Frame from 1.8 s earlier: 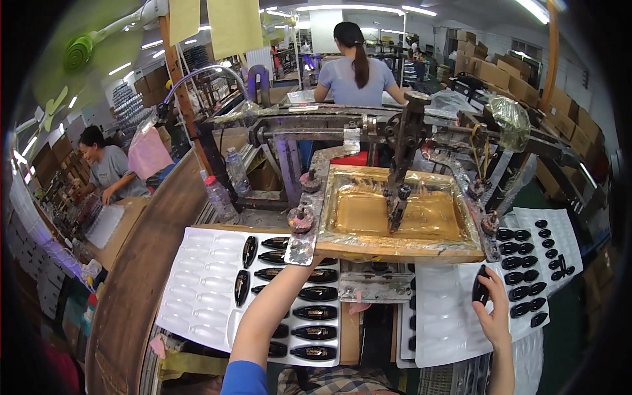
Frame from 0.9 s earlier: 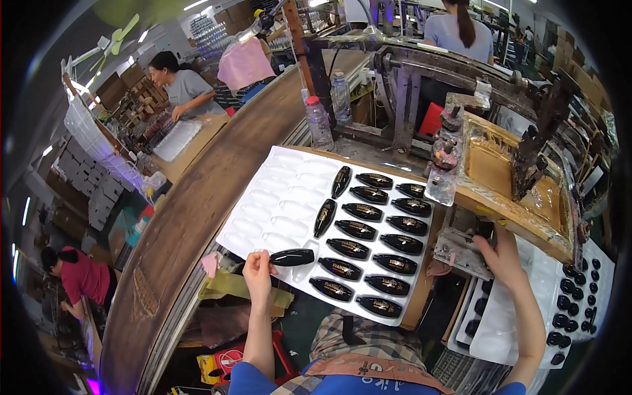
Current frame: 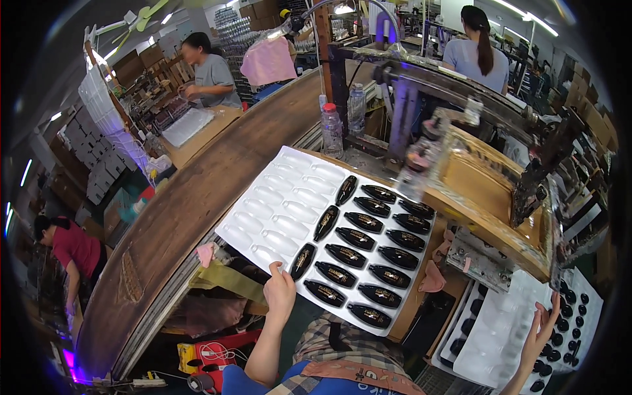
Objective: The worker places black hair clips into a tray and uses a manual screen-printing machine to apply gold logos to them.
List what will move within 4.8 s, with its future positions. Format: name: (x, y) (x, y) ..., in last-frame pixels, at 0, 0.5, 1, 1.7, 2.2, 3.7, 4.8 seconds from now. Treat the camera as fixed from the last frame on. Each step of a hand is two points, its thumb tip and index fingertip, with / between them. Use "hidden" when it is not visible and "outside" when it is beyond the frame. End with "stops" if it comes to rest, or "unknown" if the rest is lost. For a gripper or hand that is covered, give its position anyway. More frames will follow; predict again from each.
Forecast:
black oval plastic piece: hidden hidden hidden hidden (396, 178) (329, 172) (329, 172)
black oval plastic piece: hidden hidden (545, 353) (549, 335) (489, 261) hidden hidden
left hand: (283, 271)/(277, 265) (363, 238)/(363, 232) (449, 225)/(454, 212) (475, 195)/(477, 182) (379, 154)/(382, 160) (393, 272)/(401, 257) (435, 229)/(437, 223)
right hand: (542, 313)/(558, 295) (543, 343)/(555, 341) (549, 346)/(552, 346) (549, 337)/(554, 330) (476, 265)/(490, 245) (479, 285)/(498, 262) (550, 348)/(556, 345)

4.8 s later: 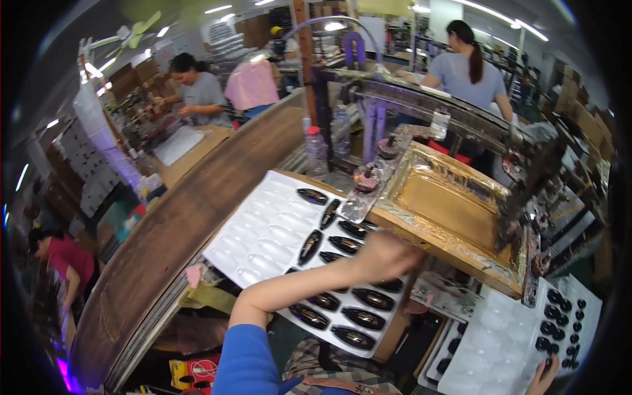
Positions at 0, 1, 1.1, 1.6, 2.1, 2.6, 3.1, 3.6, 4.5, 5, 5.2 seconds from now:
black oval plastic piece: hidden (396, 201) (358, 202) (300, 207) stops
black oval plastic piece: (546, 366) (462, 283) (458, 282) hidden hidden hidden (294, 217) (293, 222) stops
black oval plastic piece: hidden hidden hidden hidden (547, 345) (492, 296) hidden hidden hidden (364, 225) (302, 215)
black oval plastic piece: hidden hidden hidden hidden hidden hidden hidden (549, 317) (526, 313) (461, 280) (459, 275)
left hand: (413, 256)/(415, 250) (389, 183)/(393, 176) (341, 177)/(343, 171) (283, 197)/(285, 194) (346, 200)/(349, 188) (446, 201)/(447, 194) (283, 197)/(282, 202) (280, 208)/(276, 218) (437, 229)/(441, 221) (352, 197)/(355, 198) (283, 194)/(287, 194)
right hand: (545, 359)/(552, 355) (453, 287)/(466, 266) (452, 289)/(464, 270) (532, 323)/(545, 314) (547, 343)/(552, 338) (482, 291)/(496, 268) (531, 306)/(541, 296) (545, 317)/(552, 321) (519, 319)/(535, 302) (450, 284)/(460, 274) (475, 292)/(490, 278)

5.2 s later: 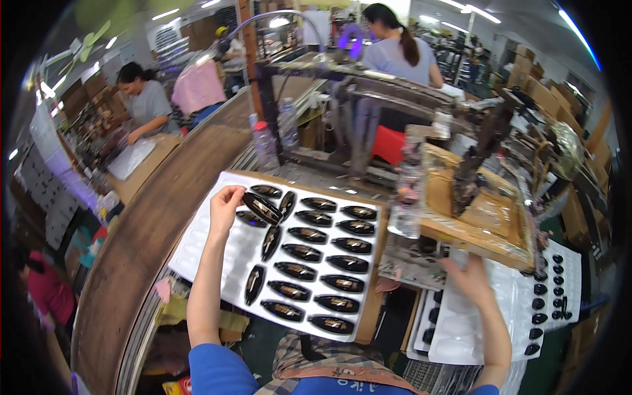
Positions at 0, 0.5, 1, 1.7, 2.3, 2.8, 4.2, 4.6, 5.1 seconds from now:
black oval plastic piece: (262, 207) (244, 232) stops
black oval plastic piece: (428, 246) hidden hidden (362, 218) (236, 246) stops
black oval plastic piece: hidden hidden (530, 261) (437, 251) hidden hidden (343, 284) (342, 310) (347, 318)
black oval plastic piece: hidden hidden hidden hidden hidden (521, 252) (430, 238) stops
left hand: (241, 188)/(245, 188) (228, 219)/(225, 223) (334, 207)/(335, 197) (345, 189)/(347, 183) (218, 233)/(220, 233) (225, 230)/(222, 223) (311, 255)/(311, 235) (307, 280)/(305, 257) (316, 290)/(317, 267)
right hand: (447, 260)/(460, 245) (527, 268)/(538, 265) (529, 269)/(532, 264) (426, 257)/(437, 237) (502, 255)/(508, 248) (523, 248)/(528, 248) (466, 270)/(476, 254) (540, 327)/(554, 323) (532, 349)/(542, 345)

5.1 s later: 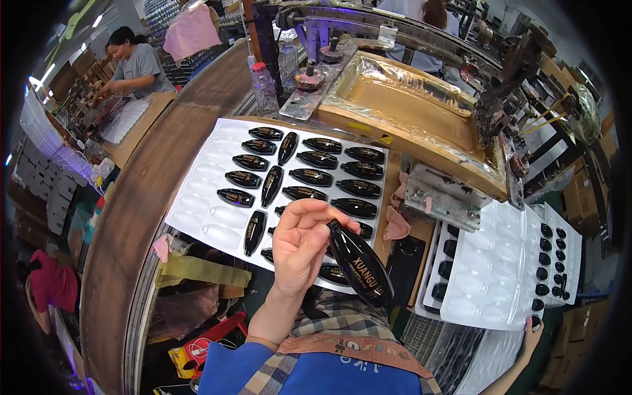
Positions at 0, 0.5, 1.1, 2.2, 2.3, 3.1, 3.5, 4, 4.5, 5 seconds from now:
black oval plastic piece: (359, 263) (355, 265) hidden (219, 213) (221, 214) (229, 214) stops
black oval plastic piece: (443, 181) (443, 181) (443, 181) (443, 181) (443, 181) hidden hidden (221, 216) (220, 234) (223, 233)
black oval plastic piece: (534, 321) (534, 321) (534, 321) (542, 278) (542, 276) (502, 232) (462, 205) (446, 190) hidden hidden
black oval plastic piece: hidden hidden hidden hidden hidden hidden hidden hidden (541, 291) (536, 309)
right hand: (531, 320)/(540, 318) (535, 315)/(543, 313) (541, 314)/(547, 311) (545, 283)/(551, 273) (544, 281)/(550, 271) (500, 249)/(511, 227) (463, 216)/(470, 196) (490, 228)/(501, 211) (536, 287)/(544, 288) (541, 301)/(542, 302)

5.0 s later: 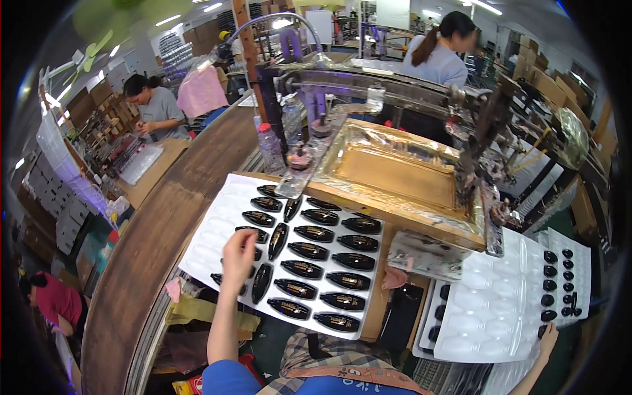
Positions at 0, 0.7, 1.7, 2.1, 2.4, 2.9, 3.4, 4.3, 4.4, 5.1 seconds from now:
black oval plastic piece: (544, 331) (543, 296) hidden hidden hidden hidden hidden (227, 196) stops
black oval plastic piece: hidden hidden hidden (548, 300) (547, 314) (529, 289) (467, 253) hidden hidden hidden
black oval plastic piece: hidden hidden hidden hidden hidden hidden (551, 300) hidden hidden (545, 286)
left hand: (252, 239)/(252, 236) (407, 187)/(410, 172) (222, 177)/(221, 177) (226, 182)/(222, 180) (294, 180)/(295, 175) (406, 206)/(411, 193) (404, 177)/(411, 166) (214, 182)/(213, 193) (217, 182)/(215, 193) (274, 173)/(273, 169)
right hand: (549, 323)/(550, 323) (536, 301)/(543, 291) (490, 268)/(498, 258) (546, 299)/(555, 299) (547, 310)/(554, 307) (526, 298)/(534, 286) (459, 255)/(466, 242) (544, 277)/(552, 273) (546, 282)/(555, 280) (541, 289)/(546, 282)

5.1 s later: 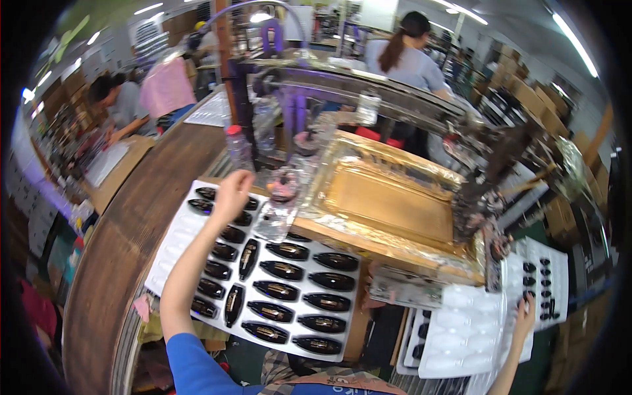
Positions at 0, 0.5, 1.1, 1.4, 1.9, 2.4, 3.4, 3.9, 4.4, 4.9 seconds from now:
black oval plastic piece: hidden hidden (211, 221) (190, 219) stops
black oval plastic piece: (527, 299) (470, 289) hidden hidden hidden hidden (179, 234) (184, 240) stops
black oval plastic piece: (528, 281) (528, 281) (529, 288) (529, 291) (529, 295) (517, 276) hidden hidden hidden (290, 228)
black oval plastic piece: hidden (530, 283) (530, 283) (530, 283) (530, 283) (530, 283) hidden hidden hidden (429, 272)
left hand: (248, 183)/(246, 177) (382, 195)/(384, 189) (197, 193)/(196, 206) (176, 200)/(174, 214) (181, 200)/(170, 207) (346, 203)/(347, 194) (162, 219)/(163, 215) (163, 228)/(164, 225) (367, 220)/(371, 204) (268, 195)/(271, 196)
right hand: (523, 303)/(527, 295) (464, 294)/(474, 282) (462, 284)/(471, 267) (520, 284)/(523, 278) (528, 293)/(533, 287) (516, 287)/(522, 278) (498, 276)/(503, 266) (522, 275)/(527, 270) (496, 274)/(502, 261) (422, 279)/(428, 264)

